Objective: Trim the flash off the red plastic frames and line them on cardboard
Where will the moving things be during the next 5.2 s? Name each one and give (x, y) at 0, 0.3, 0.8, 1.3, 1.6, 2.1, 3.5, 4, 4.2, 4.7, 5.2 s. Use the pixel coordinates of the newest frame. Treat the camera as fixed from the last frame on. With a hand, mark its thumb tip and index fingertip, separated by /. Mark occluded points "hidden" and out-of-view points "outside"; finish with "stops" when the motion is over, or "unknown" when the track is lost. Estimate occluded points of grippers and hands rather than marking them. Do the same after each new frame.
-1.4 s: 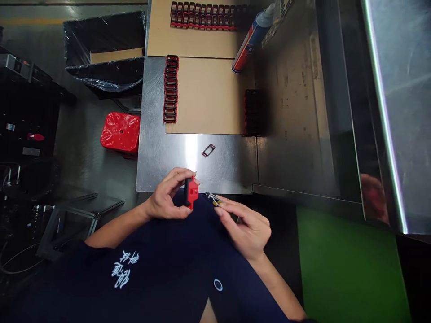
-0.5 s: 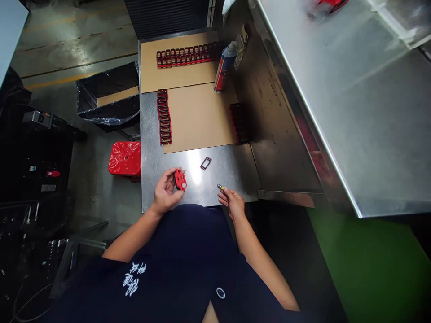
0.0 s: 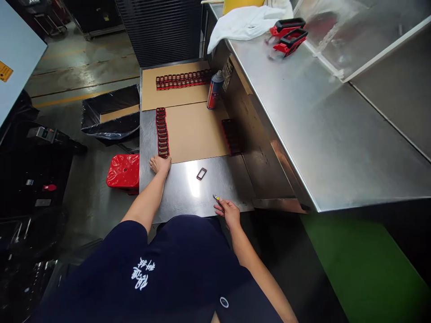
small yellow-handled cutters: (218, 200) (217, 200) (218, 200) (209, 207) (204, 225) (203, 229) (202, 228) (207, 213) (211, 203) (215, 196) (214, 193)
red and black plastic frame: (201, 173) (201, 173) (195, 186) (185, 203) (189, 219) (189, 220) (190, 220) (183, 215) (179, 211) (184, 202) (186, 124)
left hand: (167, 156)/(159, 156) (173, 157)/(160, 151) (203, 179)/(205, 175) (187, 202)/(191, 199) (193, 234)/(194, 203) (193, 236)/(194, 202) (195, 238)/(194, 201) (187, 233)/(183, 200) (182, 230)/(177, 198) (187, 220)/(182, 191) (190, 125)/(182, 123)
right hand: (218, 197)/(220, 201) (218, 197)/(220, 201) (218, 197)/(220, 201) (213, 207)/(213, 212) (204, 232)/(204, 232) (201, 238)/(198, 236) (200, 236)/(197, 235) (210, 218)/(211, 217) (213, 205)/(215, 207) (213, 197)/(214, 200) (214, 195)/(215, 197)

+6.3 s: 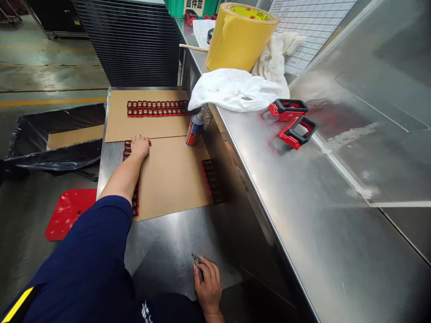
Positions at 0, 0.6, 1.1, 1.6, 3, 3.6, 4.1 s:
small yellow-handled cutters: (197, 260) (196, 262) (196, 267) (203, 257) outside outside outside
red and black plastic frame: hidden hidden (194, 228) (153, 252) outside outside outside
red and black plastic frame: hidden hidden (198, 230) (162, 258) stops
left hand: (149, 144)/(149, 140) (225, 206)/(224, 199) (197, 237)/(193, 225) (161, 272)/(159, 249) outside outside outside
right hand: (198, 267)/(197, 267) (197, 268)/(197, 268) (199, 272)/(198, 270) (202, 259)/(204, 263) outside outside outside

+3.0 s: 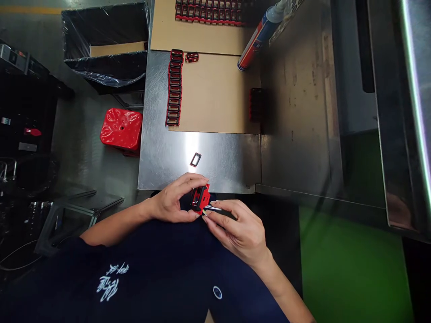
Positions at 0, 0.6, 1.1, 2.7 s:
small yellow-handled cutters: (212, 209) (213, 210) (210, 210) (224, 173)
left hand: (198, 212)/(212, 180) (199, 212)/(214, 181) (200, 217)/(211, 181) (205, 56)/(197, 49)
right hand: (209, 215)/(207, 213) (209, 215)/(206, 213) (209, 215)/(205, 215) (227, 173)/(223, 180)

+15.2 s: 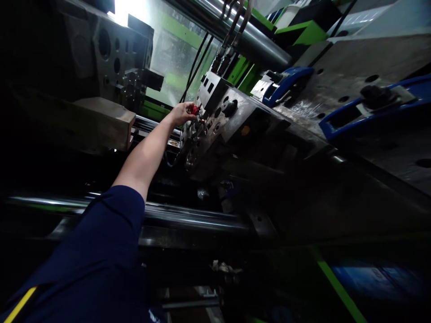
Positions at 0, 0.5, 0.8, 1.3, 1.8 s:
plain red plastic frame: (195, 109) (199, 110) (203, 120) (223, 162) (223, 162)

